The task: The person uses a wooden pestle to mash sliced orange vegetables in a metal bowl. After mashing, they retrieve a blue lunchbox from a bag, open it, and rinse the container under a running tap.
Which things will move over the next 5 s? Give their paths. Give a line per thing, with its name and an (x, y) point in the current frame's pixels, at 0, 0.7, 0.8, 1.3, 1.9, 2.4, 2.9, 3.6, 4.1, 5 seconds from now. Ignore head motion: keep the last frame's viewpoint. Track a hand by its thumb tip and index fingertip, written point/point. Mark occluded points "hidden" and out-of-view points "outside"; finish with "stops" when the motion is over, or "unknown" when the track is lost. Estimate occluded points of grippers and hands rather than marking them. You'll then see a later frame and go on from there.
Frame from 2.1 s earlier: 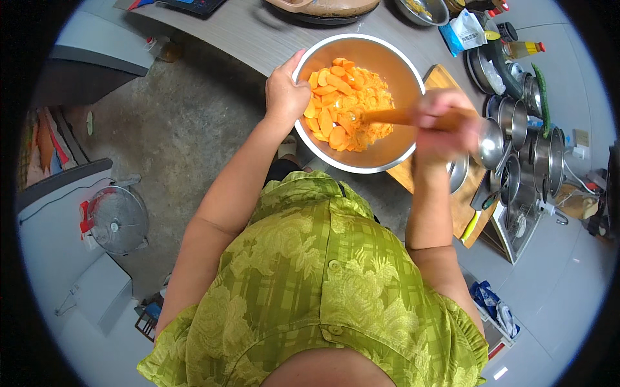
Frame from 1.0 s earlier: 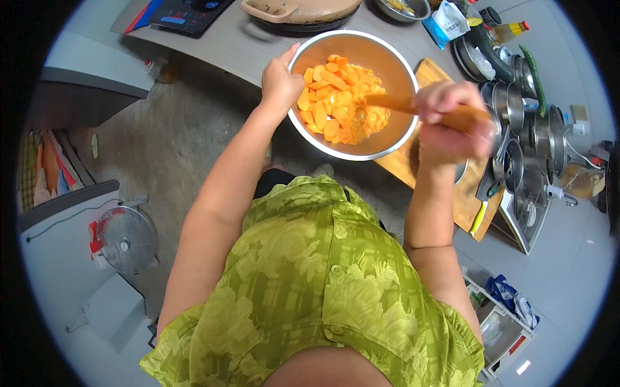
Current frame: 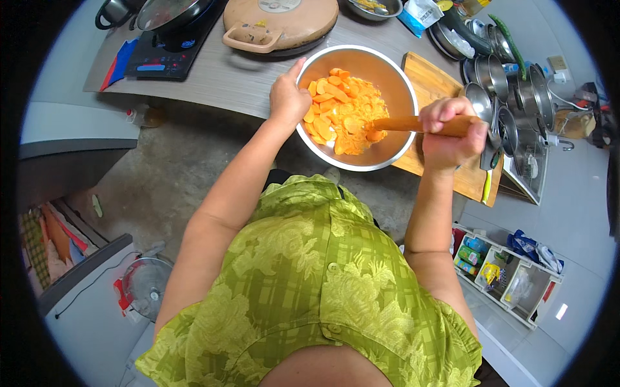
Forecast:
wooden pestle: (426, 124) (395, 114) (380, 114) (381, 105) (399, 92) (388, 105) (394, 120) (423, 118) (407, 128) (377, 121)
right hand: (489, 127)/(445, 118) (450, 116)/(405, 116) (420, 102)/(384, 109) (438, 97)/(400, 99) (473, 97)/(424, 90) (435, 92)/(399, 100) (445, 113)/(409, 114) (511, 148)/(456, 126) (477, 146)/(427, 130) (426, 116)/(388, 119)

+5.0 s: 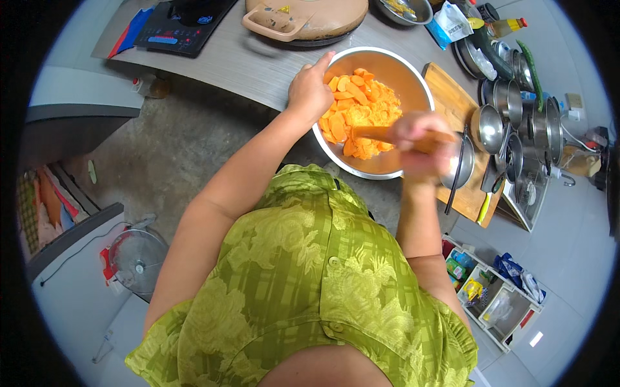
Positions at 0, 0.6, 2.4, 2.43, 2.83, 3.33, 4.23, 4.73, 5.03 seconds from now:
wooden pestle: (403, 136) (394, 122) (396, 110) (400, 114) (408, 119) (444, 127) (430, 155) (447, 148) (424, 152)
right hand: (454, 143)/(413, 136) (449, 122)/(410, 121) (453, 107)/(413, 106) (462, 116)/(419, 109) (471, 120)/(428, 112) (525, 159)/(473, 131) (484, 171)/(448, 157) (506, 171)/(465, 150) (473, 161)/(435, 150)

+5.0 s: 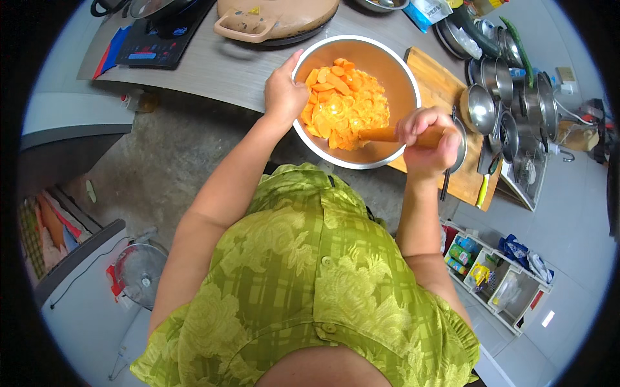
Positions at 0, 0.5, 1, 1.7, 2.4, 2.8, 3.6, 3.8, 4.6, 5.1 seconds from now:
wooden pestle: (407, 135) (413, 131) (428, 135) (436, 129) (442, 124) (424, 123) (430, 139) (414, 130) (433, 122) (444, 117)
left hand: (298, 82)/(301, 53) (297, 82)/(300, 52) (296, 81)/(299, 52) (298, 82)/(301, 53) (298, 83)/(300, 53) (297, 82)/(299, 51) (298, 82)/(299, 52) (297, 79)/(300, 49) (299, 93)/(295, 85) (301, 118)/(303, 114)
right hand: (460, 139)/(420, 132) (469, 140)/(431, 132) (492, 152)/(451, 133) (508, 160)/(467, 135) (517, 154)/(474, 130) (493, 146)/(453, 128) (509, 177)/(464, 151) (469, 146)/(431, 137) (467, 130)/(429, 111) (462, 108)/(463, 99)

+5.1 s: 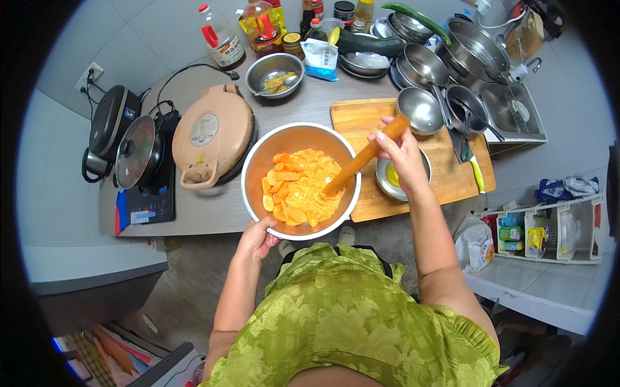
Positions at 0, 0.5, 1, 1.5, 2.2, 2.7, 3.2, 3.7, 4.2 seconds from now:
large metal bowl of orange slices: (301, 180) (329, 103) (356, 95) (357, 94) (357, 94) (357, 94) hidden hidden hidden
wooden pestle: (366, 155) (372, 61) (331, 79) (328, 88) (328, 88) (328, 88) hidden hidden hidden
left hand: (273, 217)/(276, 212) (304, 142)/(308, 142) (338, 123)/(341, 128) (322, 161)/(317, 150) (256, 245)/(260, 248) (301, 264)/(292, 272) (378, 332)/(369, 334) outside outside
right hand: (378, 134)/(382, 122) (445, 116)/(439, 110) (475, 173)/(469, 172) (473, 176)/(469, 174) (367, 231)/(363, 227) (354, 312)/(363, 303) (374, 375)/(379, 374) outside outside

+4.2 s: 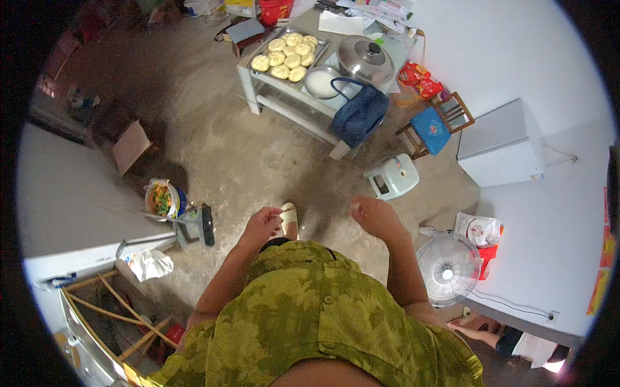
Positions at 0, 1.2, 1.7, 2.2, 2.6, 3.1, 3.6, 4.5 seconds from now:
dark blue lunch bag: (359, 115) (354, 121) stops
left hand: (280, 218)/(280, 214) (384, 143)/(385, 134) (368, 139)/(361, 133) (372, 145)/(365, 119) (373, 142)/(364, 118) (372, 123)/(360, 118) (369, 111)/(366, 109) (368, 114)/(358, 116)
right hand: (354, 211)/(356, 201) (375, 110)/(364, 106) (376, 109)/(372, 112) (369, 115)/(369, 116) (377, 100)/(380, 103) (363, 113)/(365, 111) (368, 105)/(369, 105) (375, 108)/(368, 105)

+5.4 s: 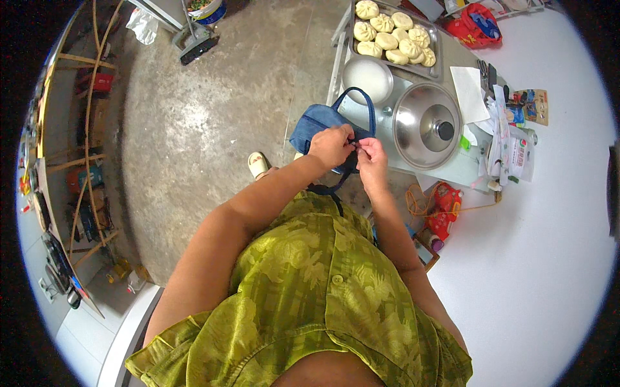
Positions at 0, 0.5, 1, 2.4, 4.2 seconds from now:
slim periwinkle cutlery case: hidden hidden (331, 138) (324, 134) (316, 86)
left hand: (350, 147)/(348, 138) (309, 124)/(310, 120) (292, 128)/(293, 127) (316, 157)/(311, 138) (315, 173)/(317, 156)
right hand: (359, 151)/(360, 143) (355, 149)/(356, 145) (344, 161)/(354, 124) (334, 149)/(337, 127) (305, 71)/(309, 65)

